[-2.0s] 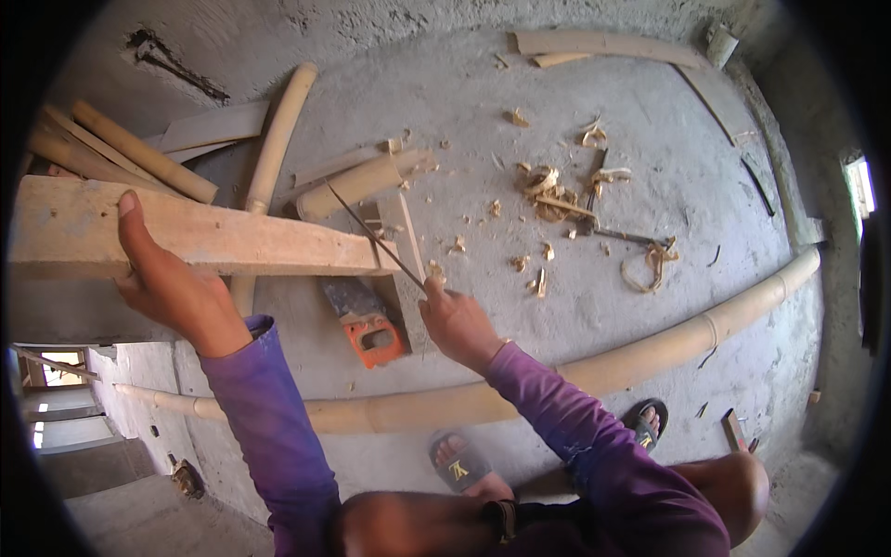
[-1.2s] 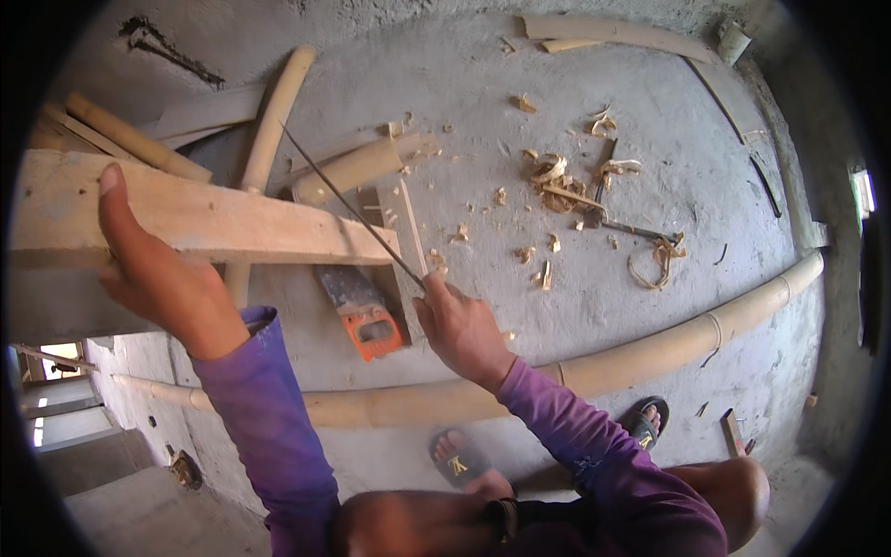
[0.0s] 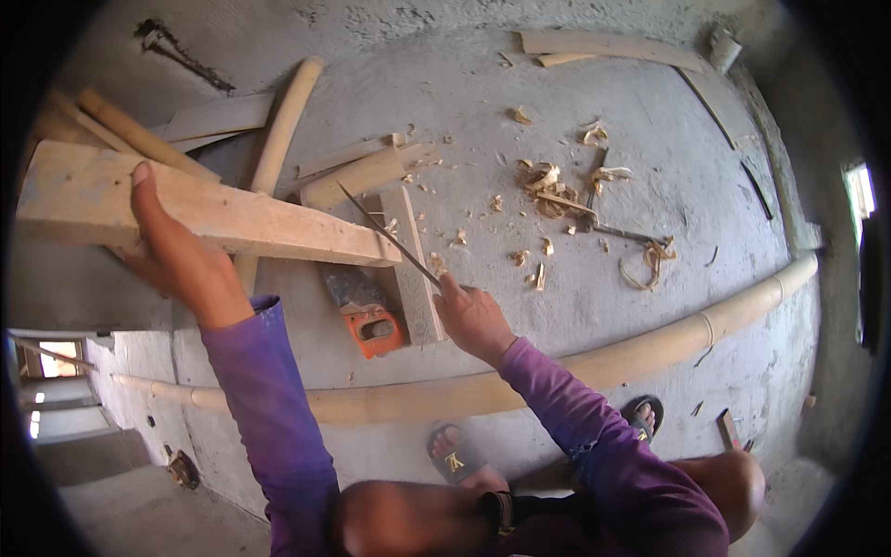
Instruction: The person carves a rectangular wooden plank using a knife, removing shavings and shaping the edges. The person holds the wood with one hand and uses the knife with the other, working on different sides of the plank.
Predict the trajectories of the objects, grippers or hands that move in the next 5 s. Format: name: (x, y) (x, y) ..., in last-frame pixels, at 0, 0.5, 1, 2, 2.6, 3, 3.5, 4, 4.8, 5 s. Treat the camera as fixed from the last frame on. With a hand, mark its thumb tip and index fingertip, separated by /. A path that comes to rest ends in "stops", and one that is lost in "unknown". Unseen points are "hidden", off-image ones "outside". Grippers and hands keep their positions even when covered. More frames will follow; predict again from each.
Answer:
long tapered wooden plank: (223, 217) (219, 220) (219, 223) (221, 360) (228, 346) (228, 287) (221, 391) (231, 374) (241, 346) (238, 284)
long knife with wooden handle: (406, 253) (402, 230) (416, 257) (519, 239) stops
short rectangular wooden block: (414, 270) (414, 270) (414, 270) (404, 239) (456, 225) (464, 242) (454, 231) (464, 220) (458, 243) (462, 246)
left hand: (147, 162)/(129, 176) (146, 169)/(135, 178) (144, 176)/(136, 185) (90, 455)/(74, 394) (99, 427)/(89, 357) (72, 394)/(78, 269) (121, 482)/(102, 396) (124, 463)/(107, 377) (89, 447)/(71, 346) (62, 379)/(66, 266)
right hand: (438, 304)/(446, 293) (443, 296)/(451, 285) (448, 314)/(458, 303) (404, 282)/(429, 252) (485, 265)/(497, 241) (476, 274)/(485, 252) (463, 286)/(485, 246) (465, 258)/(494, 225) (462, 280)/(478, 248) (474, 281)/(491, 252)

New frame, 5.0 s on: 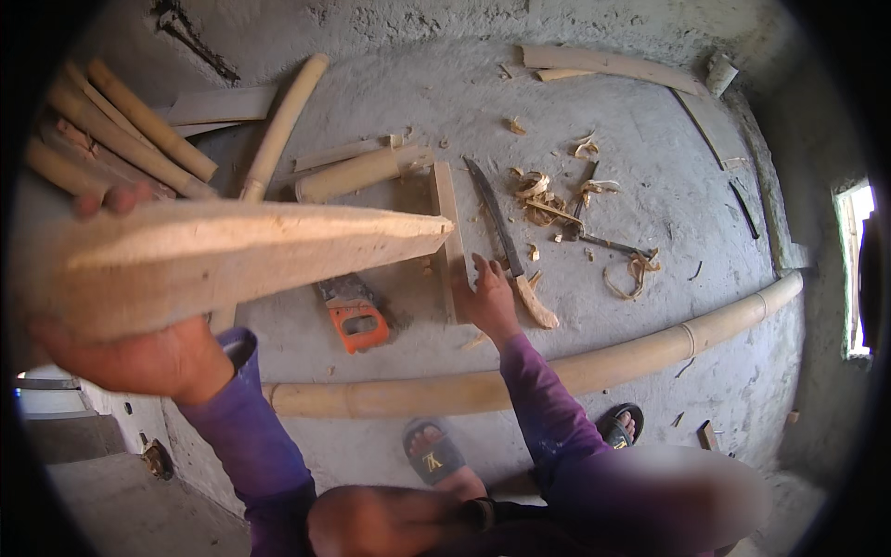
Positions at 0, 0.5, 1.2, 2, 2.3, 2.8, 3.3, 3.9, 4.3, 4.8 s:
long tapered wooden plank: (234, 253) (352, 114) (362, 88) (371, 91) (426, 60) (431, 55) (417, 66) (436, 59) (436, 67) (452, 56)
long knife with wooden handle: (508, 245) (507, 245) (519, 244) (487, 258) (567, 148) (654, 160) (669, 174) (510, 224) (519, 222) (514, 238)
short rectangular wooden block: (451, 245) (484, 258) stops
left hand: (47, 324)/(68, 214) (263, 32)/(283, 17) (208, 26)/outside outside outside outside outside outside (401, 0)/outside outside
right hand: (460, 282)/(478, 255) (521, 293)/(546, 273) (520, 290)/(529, 272) (485, 327)/(501, 305) (551, 302)/(568, 281) (572, 288)/(586, 275) (573, 285)/(583, 274) (521, 285)/(536, 282) (522, 287)/(542, 285) (517, 293)/(529, 289)

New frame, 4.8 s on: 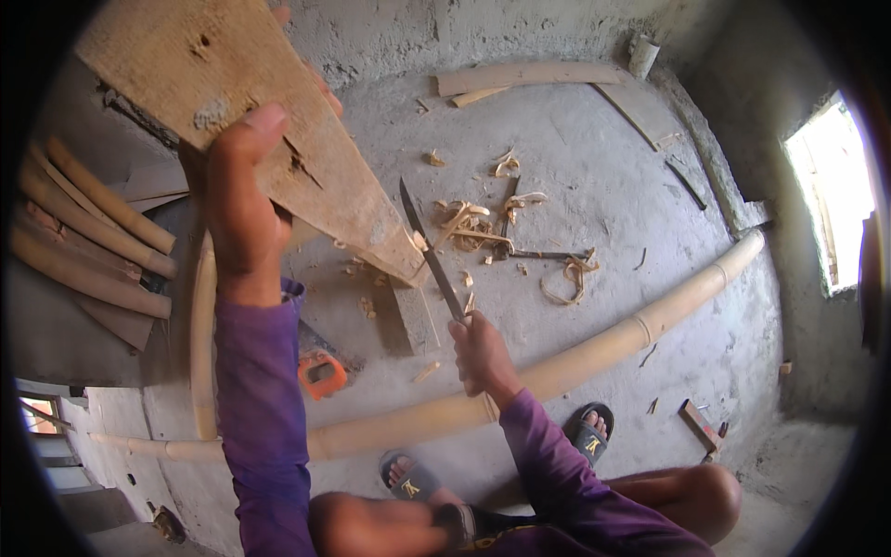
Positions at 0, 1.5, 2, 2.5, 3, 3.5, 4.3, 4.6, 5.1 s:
long tapered wooden plank: (299, 150) (307, 146) (306, 146) (319, 149) (321, 151) (326, 141) stops
long knife with wooden handle: (437, 272) (430, 267) (437, 260) (443, 235) (463, 226) (431, 266) (453, 227) (440, 239) (433, 271)
left hand: (257, 120)/(266, 41) (251, 98)/(275, 41) (256, 98)/(276, 33) (266, 103)/(281, 37) (270, 99)/(298, 30) (292, 86)/(308, 23) (296, 89)/(315, 23) (277, 95)/(317, 36) (261, 103)/(318, 45)
right hand: (447, 322)/(459, 316) (444, 326)/(459, 319) (451, 321)/(465, 309) (455, 316)/(469, 311) (457, 307)/(468, 306) (443, 311)/(457, 310) (448, 306)/(462, 302) (445, 309)/(456, 303) (444, 317)/(457, 317)

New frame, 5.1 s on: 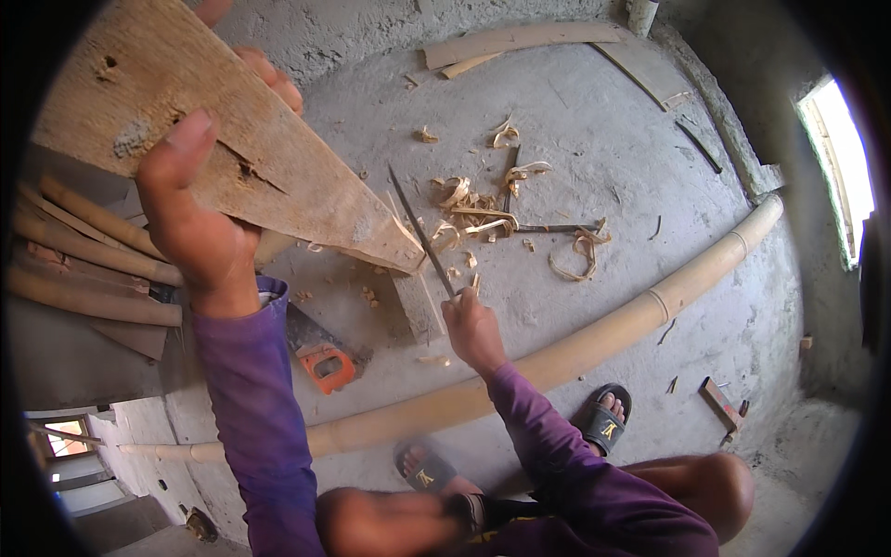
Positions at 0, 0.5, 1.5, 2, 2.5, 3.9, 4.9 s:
long tapered wooden plank: (258, 156) (256, 160) (250, 174) (217, 209) (203, 183) (228, 177) (221, 183)
long knife with wooden handle: (432, 255) (431, 258) (438, 267) (426, 249) (421, 246) (410, 244) (421, 261)
left hand: (175, 135)/(235, 50) (177, 139)/(235, 41) (159, 170)/(208, 43) (59, 239)/(117, 142) (78, 221)/(118, 162) (75, 195)/(107, 144) (68, 224)/(93, 162)
right hand: (447, 303)/(461, 301) (445, 301)/(458, 295) (449, 309)/(461, 307) (444, 314)/(460, 303) (437, 327)/(451, 318) (430, 321)/(449, 311) (437, 316)/(448, 316)

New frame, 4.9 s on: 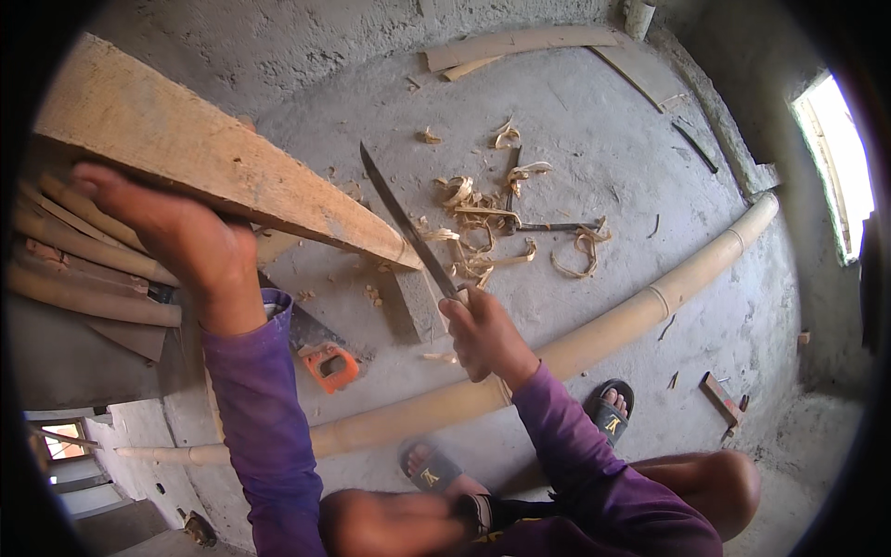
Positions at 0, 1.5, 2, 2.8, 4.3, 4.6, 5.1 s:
long tapered wooden plank: (237, 170) (241, 144) (245, 150) (257, 160) (239, 175) (238, 176) (228, 177)
long knife with wooden handle: (427, 258) (427, 259) (427, 258) (434, 226) (435, 257) (437, 256) (435, 272)
left hand: (79, 197)/(104, 145) (98, 167)/(139, 113) (87, 186)/(143, 114) (74, 191)/(164, 90) (71, 204)/(167, 103) (70, 200)/(157, 105) (69, 201)/(156, 104)

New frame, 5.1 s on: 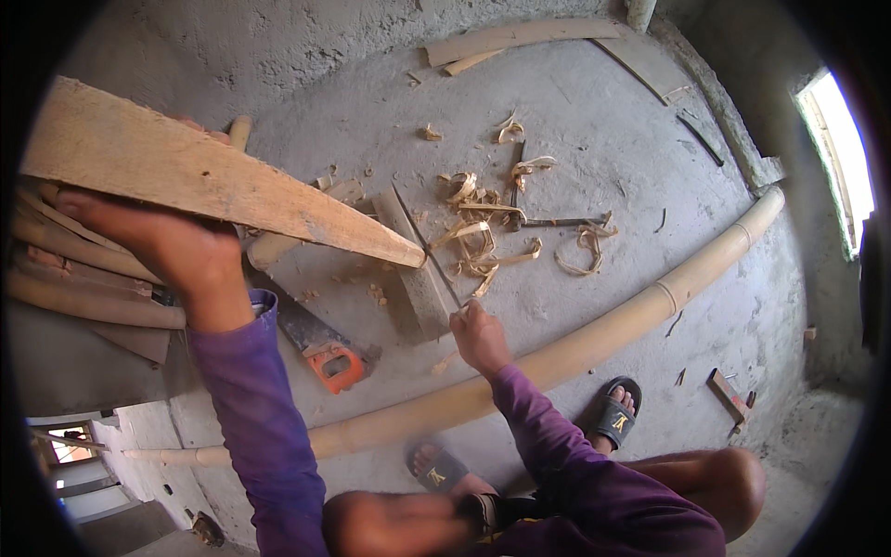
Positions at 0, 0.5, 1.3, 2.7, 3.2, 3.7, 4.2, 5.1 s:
long tapered wooden plank: (223, 181) (227, 185) (234, 196) (231, 180) (238, 170) (236, 175) stops
long knife with wooden handle: (440, 270) (450, 250) (421, 261) (429, 245) (420, 247) (418, 238) (425, 248) (426, 250)
left hand: (61, 215)/(147, 110) (74, 196)/(92, 169) (127, 143)/(140, 130) (141, 117)/(143, 127) (150, 100)/(131, 120) (152, 101)/(139, 118) (152, 99)/(131, 122) (153, 107)/(133, 139)
right hand: (451, 315)/(464, 312) (459, 308)/(472, 298) (439, 309)/(454, 301) (440, 294)/(456, 287) (432, 290)/(448, 282) (438, 290)/(455, 285) stops

